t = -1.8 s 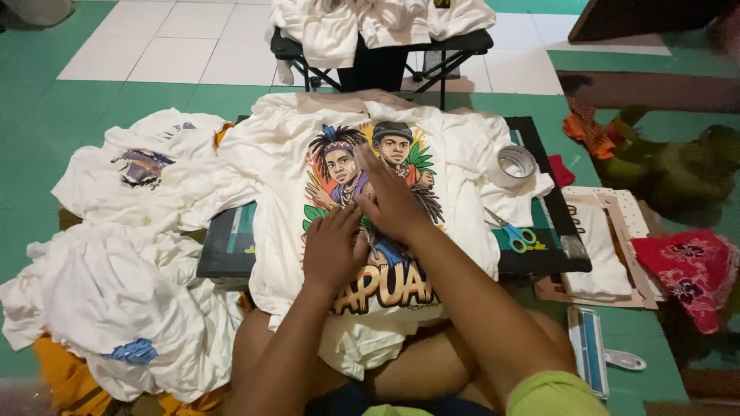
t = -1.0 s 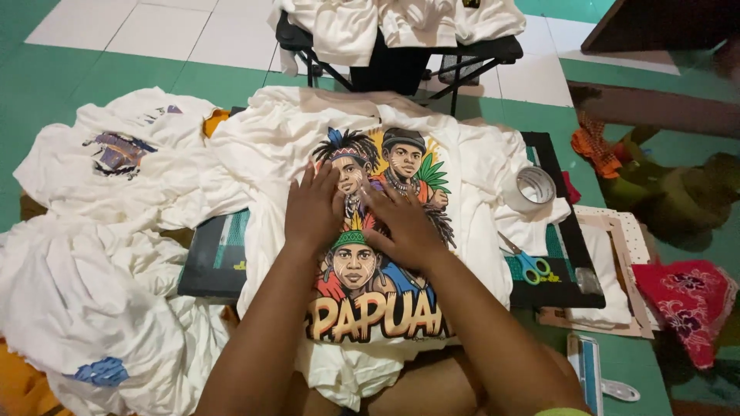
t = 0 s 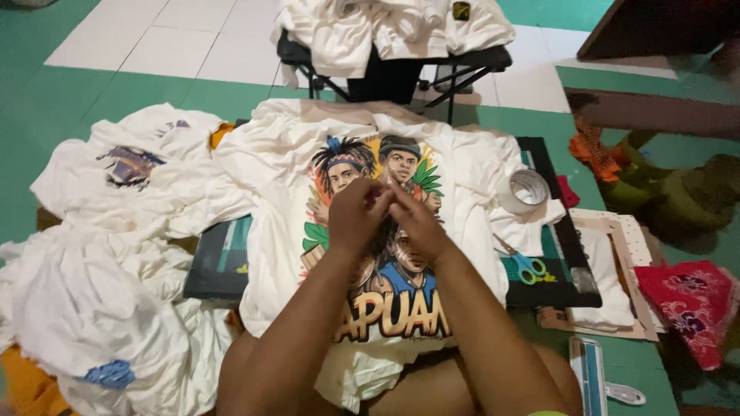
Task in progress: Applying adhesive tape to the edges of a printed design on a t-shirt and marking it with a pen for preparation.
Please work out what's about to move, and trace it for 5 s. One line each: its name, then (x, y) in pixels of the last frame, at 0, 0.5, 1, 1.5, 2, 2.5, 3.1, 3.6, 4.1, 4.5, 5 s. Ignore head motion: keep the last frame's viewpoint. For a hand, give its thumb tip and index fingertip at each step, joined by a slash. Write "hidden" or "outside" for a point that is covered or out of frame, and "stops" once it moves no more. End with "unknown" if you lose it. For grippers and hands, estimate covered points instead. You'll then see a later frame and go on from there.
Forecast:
small piece of clear adhesive tape: (386, 185) (386, 186) (384, 181) (385, 184) (383, 180) (418, 180) (437, 173) (388, 129) (406, 129) (422, 205) (420, 205)
left hand: (394, 197)/(382, 191) (388, 202)/(384, 193) (386, 199)/(386, 196) (384, 196)/(382, 197) (388, 200)/(387, 198) (381, 210)/(357, 182) (329, 214)/(314, 191) (331, 217)/(317, 196) (330, 214)/(316, 194) (329, 218)/(314, 199) (377, 251)/(362, 222)
right hand: (392, 209)/(388, 183) (387, 211)/(383, 185) (388, 203)/(379, 175) (402, 190)/(386, 174) (380, 200)/(376, 177) (395, 208)/(412, 168) (405, 204)/(433, 166) (377, 166)/(382, 122) (381, 167)/(406, 116) (402, 246)/(414, 196) (400, 245)/(410, 198)

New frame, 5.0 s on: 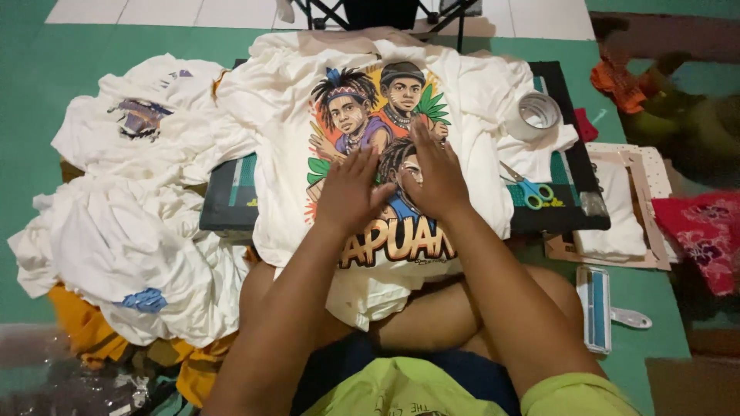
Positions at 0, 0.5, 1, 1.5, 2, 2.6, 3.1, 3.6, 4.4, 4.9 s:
small piece of clear adhesive tape: (419, 131) (402, 150) (425, 151) (427, 167) (427, 194) (436, 163) (434, 134) (411, 157) stops
left hand: (376, 178)/(363, 152) (367, 175)/(360, 150) stops
right hand: (399, 172)/(408, 124) (409, 191)/(396, 143) (429, 189)/(418, 144) (438, 205)/(419, 166) (424, 231)/(416, 191) (420, 211)/(430, 157) (405, 177)/(434, 121) (389, 196)/(397, 152) (395, 193)/(400, 152) (396, 194)/(399, 151)

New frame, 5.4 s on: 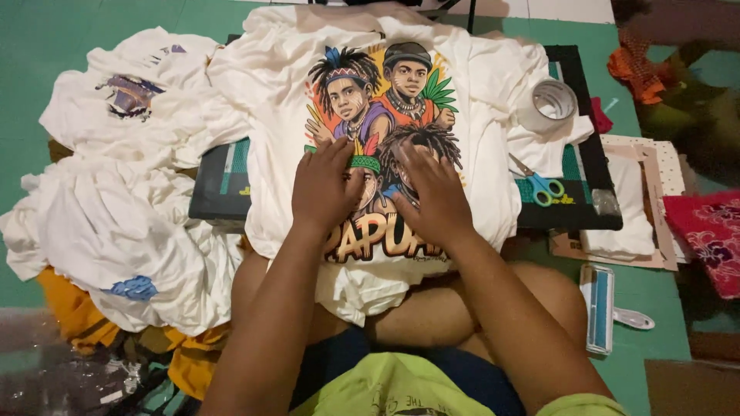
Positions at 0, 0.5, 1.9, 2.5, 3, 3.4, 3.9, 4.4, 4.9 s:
small piece of clear adhesive tape: (407, 155) (377, 116) (421, 79) (372, 118) (388, 96) (376, 30) (348, 30) (331, 55) (332, 30)
left hand: (361, 170)/(352, 146) (359, 172)/(351, 146) (349, 129)/(342, 110) (342, 132)/(335, 108) (341, 136)/(333, 108) (338, 69)/(337, 61) (313, 54)/(308, 51) (311, 51)/(308, 52) (306, 49)/(304, 52)
right hand: (392, 192)/(395, 146) (361, 149)/(365, 123) (394, 103)/(422, 64) (360, 153)/(360, 122) (366, 142)/(376, 91) (371, 71)/(369, 24) (345, 76)/(337, 28) (323, 90)/(321, 54) (321, 83)/(324, 21)

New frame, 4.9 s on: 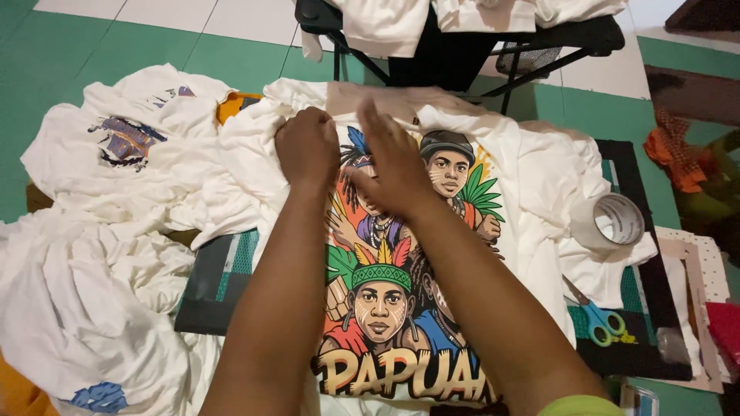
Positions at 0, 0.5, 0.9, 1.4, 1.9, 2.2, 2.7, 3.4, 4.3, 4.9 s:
small piece of clear adhesive tape: (369, 114) (374, 118) (356, 128) (373, 114) (364, 132) (357, 141) (363, 143) (361, 142) (350, 160) (359, 152)
right hand: (349, 169)/(361, 105) (344, 161)/(366, 110) (334, 178)/(347, 125) (347, 161)/(366, 101) (346, 182)/(351, 127) (344, 180)/(351, 140) (346, 191)/(351, 147) (347, 189)/(353, 143) (340, 206)/(341, 161) (365, 171)/(352, 157)

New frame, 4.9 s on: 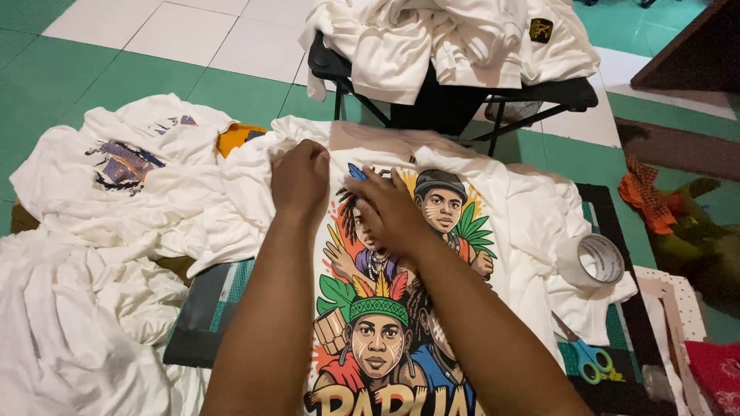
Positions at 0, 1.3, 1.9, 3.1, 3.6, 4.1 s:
small piece of clear adhesive tape: (355, 184) (389, 139) (375, 147) (364, 146) (370, 161) (379, 165)
left hand: (327, 157)/(325, 159) (324, 155)/(323, 148) (378, 176)/(372, 170) (356, 154)/(356, 130) (372, 162)/(364, 146) (373, 168)/(370, 164)
right hand: (360, 202)/(347, 188) (384, 175)/(388, 133) (372, 190)/(369, 144) (391, 183)/(368, 152) (400, 170)/(384, 154) (407, 166)/(389, 153)

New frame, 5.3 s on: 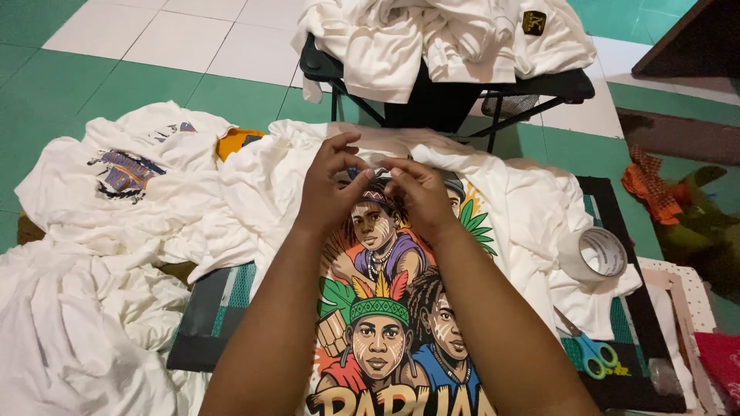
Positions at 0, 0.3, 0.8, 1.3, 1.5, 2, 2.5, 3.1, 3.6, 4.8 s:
small piece of clear adhesive tape: (380, 171) (369, 162) (369, 167) (367, 171) (367, 172) (369, 175) (369, 175) (371, 175) (364, 177) (364, 186)
left hand: (371, 171)/(366, 170) (364, 164)/(363, 169) (381, 179)/(374, 159) (383, 180)/(372, 156) (381, 180)/(370, 153) (387, 190)/(382, 163) (386, 190)/(378, 166) (390, 191)/(379, 155) (392, 191)/(378, 149) (389, 187)/(382, 174)
right hand: (393, 172)/(386, 161) (386, 176)/(378, 160) (383, 175)/(378, 165) (383, 176)/(376, 167) (386, 176)/(378, 169) (381, 181)/(375, 174) (396, 173)/(374, 169) (406, 172)/(375, 169) (392, 177)/(360, 170) (396, 175)/(369, 182)

